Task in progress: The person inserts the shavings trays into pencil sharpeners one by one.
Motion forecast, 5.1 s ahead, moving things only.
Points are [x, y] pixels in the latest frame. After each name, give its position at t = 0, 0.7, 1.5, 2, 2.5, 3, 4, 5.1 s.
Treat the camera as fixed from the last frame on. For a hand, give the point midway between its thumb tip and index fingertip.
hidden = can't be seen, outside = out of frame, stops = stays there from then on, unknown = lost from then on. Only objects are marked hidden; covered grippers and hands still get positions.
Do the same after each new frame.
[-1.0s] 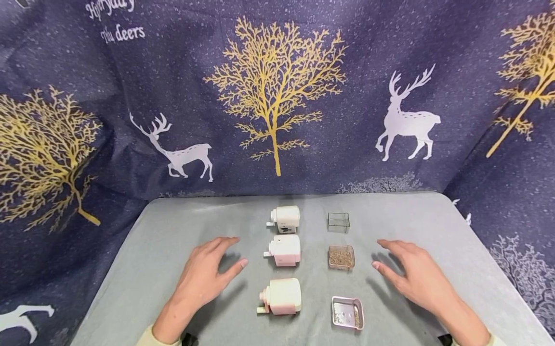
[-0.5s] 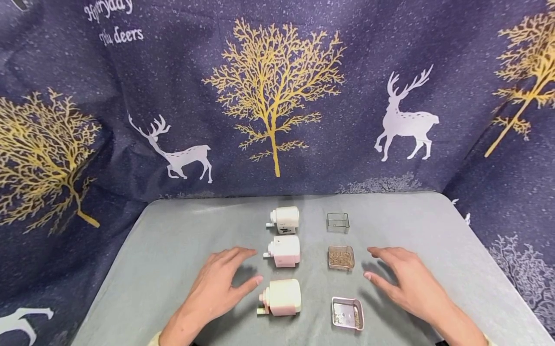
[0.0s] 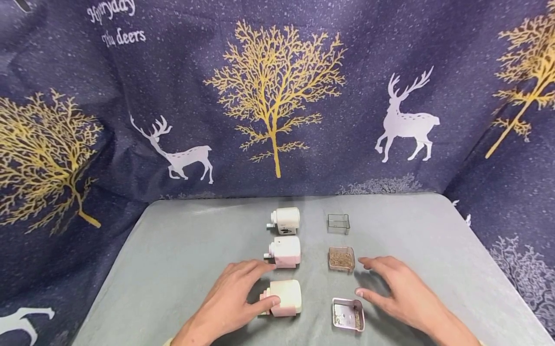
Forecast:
clear pink shavings tray, nearly empty: [348, 314] [348, 314] [347, 314] [345, 312] [342, 309] [336, 307] [318, 304] [311, 303]
left hand: [275, 284] [283, 295] stops
right hand: [359, 277] [352, 310] [355, 323] [351, 320] [347, 315] [341, 314] [324, 312] [316, 310]

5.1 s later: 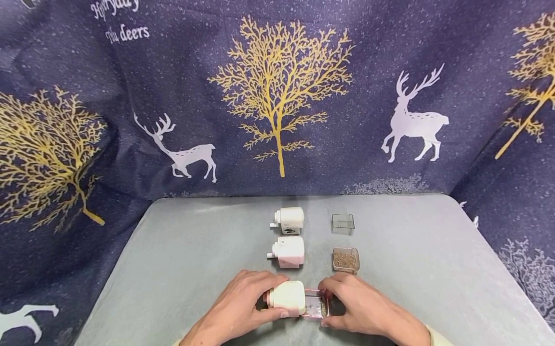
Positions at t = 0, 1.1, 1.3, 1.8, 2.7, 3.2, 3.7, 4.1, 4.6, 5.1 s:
right hand: [319, 311] [314, 310] [313, 309] [311, 307] [306, 307] [304, 307] [304, 308] [303, 308] stops

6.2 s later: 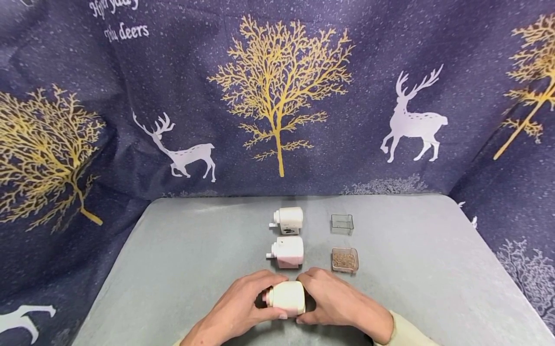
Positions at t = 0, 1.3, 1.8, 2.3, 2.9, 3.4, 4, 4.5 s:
left hand: [286, 300] [287, 300] [287, 301] [285, 299] [279, 290] [275, 281] [269, 269] [268, 258]
right hand: [297, 310] [296, 309] [296, 310] [297, 308] [308, 295] [321, 286] [337, 274] [347, 258]

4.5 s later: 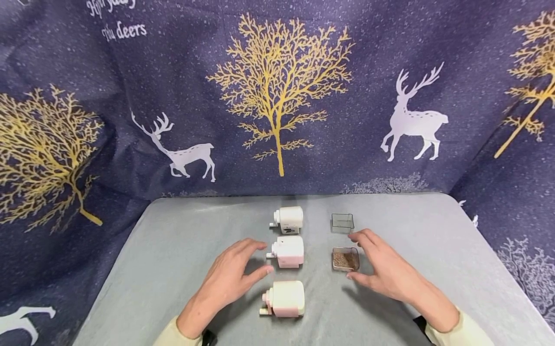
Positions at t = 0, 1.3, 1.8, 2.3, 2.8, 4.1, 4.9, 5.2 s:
clear tray full of brown shavings: [345, 259] [345, 259] [345, 259] [345, 259] [343, 259] [327, 257] [318, 257] [314, 257]
left hand: [268, 258] [278, 247] [284, 244] stops
right hand: [347, 258] [352, 259] [351, 263] [351, 267] [350, 265] [333, 263] [324, 263] [321, 263]

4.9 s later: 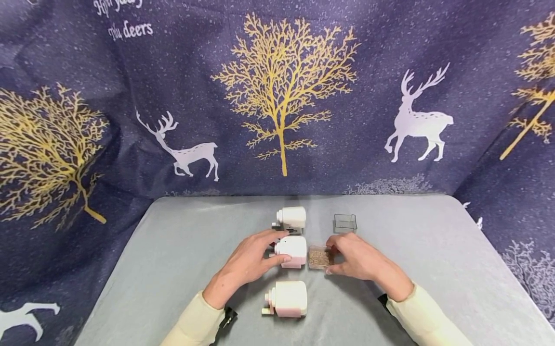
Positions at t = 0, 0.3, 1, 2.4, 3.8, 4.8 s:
right hand: [326, 264] [324, 264] [319, 263] [311, 264] [303, 264] [301, 264]

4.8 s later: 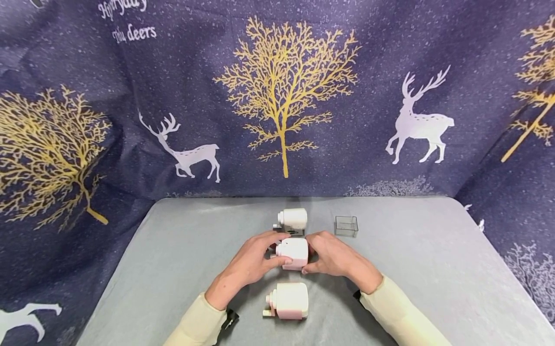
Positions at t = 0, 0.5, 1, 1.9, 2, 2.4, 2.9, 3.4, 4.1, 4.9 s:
left hand: [289, 249] [289, 248] [289, 249] [289, 249] [289, 249] [289, 248] [289, 244] [285, 237] [282, 225] [285, 218]
right hand: [302, 266] [302, 264] [300, 264] [299, 264] [300, 264] [302, 264] [306, 254] [314, 243] [330, 230] [345, 219]

